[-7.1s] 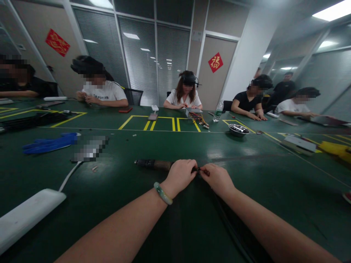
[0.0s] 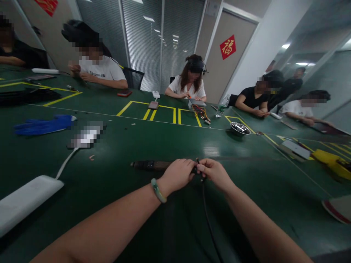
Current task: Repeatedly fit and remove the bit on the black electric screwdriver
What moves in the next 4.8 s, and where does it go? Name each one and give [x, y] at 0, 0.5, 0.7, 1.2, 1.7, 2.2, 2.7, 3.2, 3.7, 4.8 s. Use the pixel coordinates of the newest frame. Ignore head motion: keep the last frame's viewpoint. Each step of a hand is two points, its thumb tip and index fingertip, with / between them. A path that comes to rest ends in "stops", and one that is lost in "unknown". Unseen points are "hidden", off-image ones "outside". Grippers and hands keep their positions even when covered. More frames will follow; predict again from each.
black corded electric screwdriver: [164, 166] [167, 168] [169, 169] [170, 170] [168, 169] [166, 169] [165, 169] [165, 169] [164, 168] [250, 170]
left hand: [195, 175]/[196, 167] [195, 173]/[196, 170] [196, 173]/[196, 170] [198, 172]/[196, 169] [197, 172]/[195, 170] [197, 171]/[195, 169] [197, 172]/[195, 169] [197, 172]/[195, 169] [197, 171]/[196, 167] [200, 182]/[199, 165]
right hand: [198, 166]/[198, 168] [204, 170]/[202, 170] [206, 170]/[204, 168] [205, 173]/[204, 175] [204, 174]/[203, 174] [202, 172]/[202, 174] [203, 172]/[201, 172] [203, 172]/[200, 169] [202, 172]/[197, 168] [270, 196]/[276, 202]

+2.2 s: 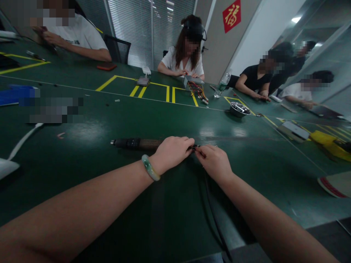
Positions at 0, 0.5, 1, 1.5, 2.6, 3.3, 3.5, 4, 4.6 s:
black corded electric screwdriver: [152, 145] [151, 145] [151, 146] [150, 145] [250, 148] [254, 147] [254, 147] [254, 147] [247, 143]
left hand: [192, 150]/[190, 148] [192, 150]/[190, 148] [192, 151]/[190, 148] [192, 150]/[191, 145] [195, 161]/[195, 144] unknown
right hand: [198, 151]/[197, 154] [199, 151]/[197, 152] [199, 151]/[195, 148] [198, 151]/[192, 147] [269, 174]/[275, 181] [158, 164]/[151, 156] [158, 164]/[152, 156] [160, 164]/[154, 154] [247, 150]/[257, 153]

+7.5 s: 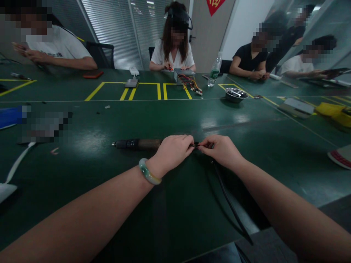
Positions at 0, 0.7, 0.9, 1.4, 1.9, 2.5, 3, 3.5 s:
left hand: [194, 148]/[192, 145] [193, 148]/[192, 144] [194, 148]/[192, 144] [193, 148]/[191, 145] [193, 148]/[191, 146] [193, 148]/[190, 146] [193, 148]/[190, 145] [194, 150]/[199, 135]
right hand: [201, 148]/[199, 147] [202, 147]/[200, 146] [202, 147]/[200, 146] [200, 146]/[200, 147] [200, 147]/[198, 147] [200, 147]/[198, 146] [199, 146]/[197, 145] [199, 143]/[196, 140]

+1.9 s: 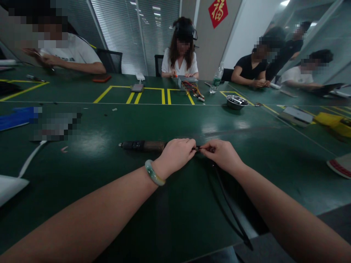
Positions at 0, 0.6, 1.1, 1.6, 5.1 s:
left hand: [196, 151]/[193, 149] [196, 152]/[193, 149] [195, 152]/[193, 149] [197, 153]/[202, 140] [198, 160]/[200, 146]

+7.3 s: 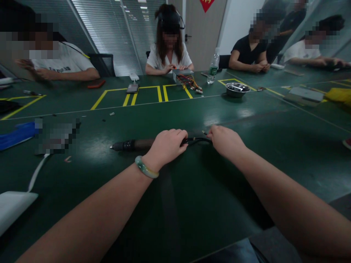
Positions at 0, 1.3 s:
right hand: [208, 135]/[211, 136] [196, 142]/[195, 142]

